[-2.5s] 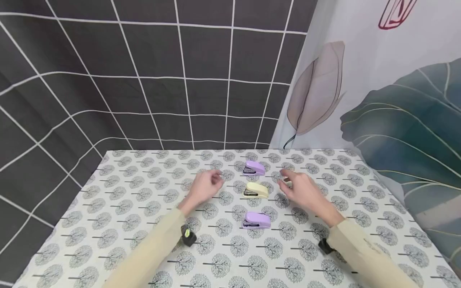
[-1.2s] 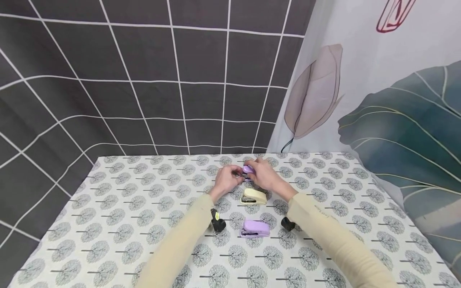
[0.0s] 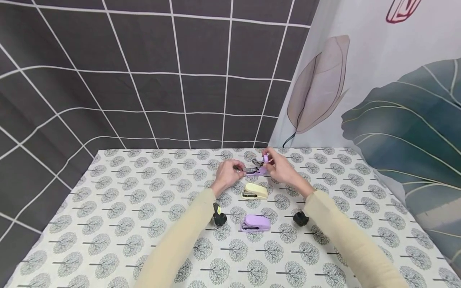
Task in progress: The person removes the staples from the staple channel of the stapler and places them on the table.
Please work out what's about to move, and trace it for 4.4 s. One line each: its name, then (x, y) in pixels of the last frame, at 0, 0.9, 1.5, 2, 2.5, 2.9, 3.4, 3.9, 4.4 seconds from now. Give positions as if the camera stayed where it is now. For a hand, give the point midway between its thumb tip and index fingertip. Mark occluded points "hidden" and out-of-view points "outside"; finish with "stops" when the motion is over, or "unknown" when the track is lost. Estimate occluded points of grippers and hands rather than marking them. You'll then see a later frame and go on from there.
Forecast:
purple mini stapler: (259, 168) (263, 170) (262, 169) (250, 171) (249, 171) (248, 171) (275, 164) stops
right hand: (267, 162) (278, 166) (283, 154) (258, 167) (255, 170) (254, 172) (251, 171) stops

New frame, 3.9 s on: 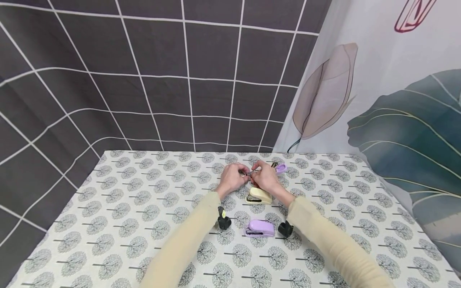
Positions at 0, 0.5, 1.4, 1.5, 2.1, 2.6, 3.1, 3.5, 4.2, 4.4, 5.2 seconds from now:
purple mini stapler: (279, 168) (281, 168) (261, 175) (262, 175) (267, 174) stops
strip of silver staples: (253, 172) (255, 170) (269, 163) (272, 163) (292, 159) (295, 167) (291, 174) (290, 176) stops
right hand: (256, 173) (257, 172) (271, 163) (274, 162) (293, 159) (300, 167) (296, 176) (295, 177) stops

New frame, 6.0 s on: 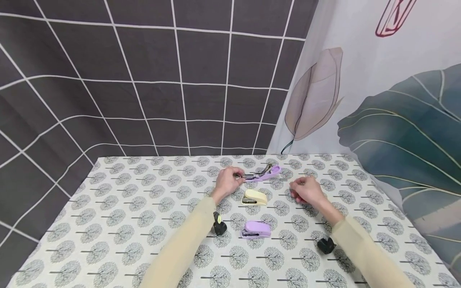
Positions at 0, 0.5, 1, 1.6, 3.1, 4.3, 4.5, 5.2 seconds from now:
left hand: (248, 178) (247, 178) (240, 177) (248, 200) stops
right hand: (295, 186) (294, 190) (290, 188) (262, 194) (252, 196) (262, 194) (266, 193) (270, 193)

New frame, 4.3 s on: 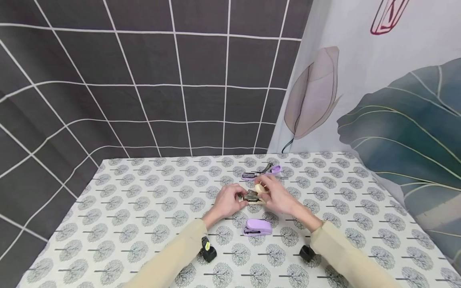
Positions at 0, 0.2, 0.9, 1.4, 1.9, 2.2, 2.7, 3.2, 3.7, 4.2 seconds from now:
yellow mini stapler: (254, 195) (256, 195) (259, 196) (260, 196) (261, 196) (262, 196) (264, 197) (263, 197) (253, 199) (249, 198)
right hand: (262, 192) (266, 191) (270, 192) (274, 192) (277, 191) (280, 193) (284, 194) (290, 180) (266, 192) (259, 198)

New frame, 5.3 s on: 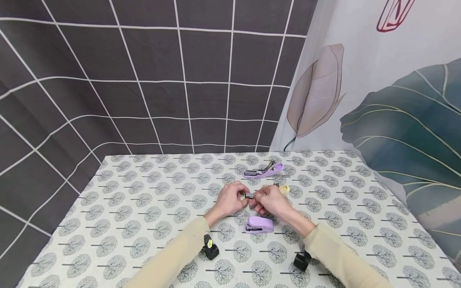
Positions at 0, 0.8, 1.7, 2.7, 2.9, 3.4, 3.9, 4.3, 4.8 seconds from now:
yellow mini stapler: (249, 197) (248, 197) (248, 197) (254, 198) (255, 197) (260, 197) (263, 196) stops
strip of silver staples: hidden (251, 195) (255, 192) (259, 188) (261, 187) (268, 184) (275, 183) (282, 180) (291, 179)
right hand: (257, 199) (255, 198) (255, 196) (263, 190) (265, 188) (270, 186) (277, 184) (285, 182) (293, 181)

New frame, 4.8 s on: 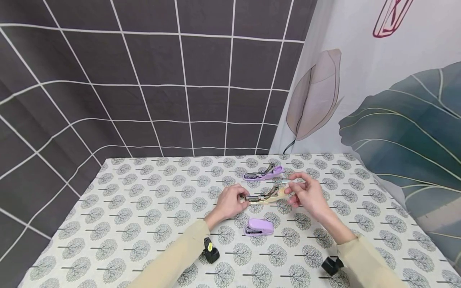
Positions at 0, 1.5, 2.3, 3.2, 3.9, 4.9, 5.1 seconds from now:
strip of silver staples: (291, 182) (300, 193) (297, 200) (295, 201) (295, 202) hidden hidden
right hand: (293, 183) (305, 195) (302, 201) (300, 203) (300, 204) (307, 198) (302, 199)

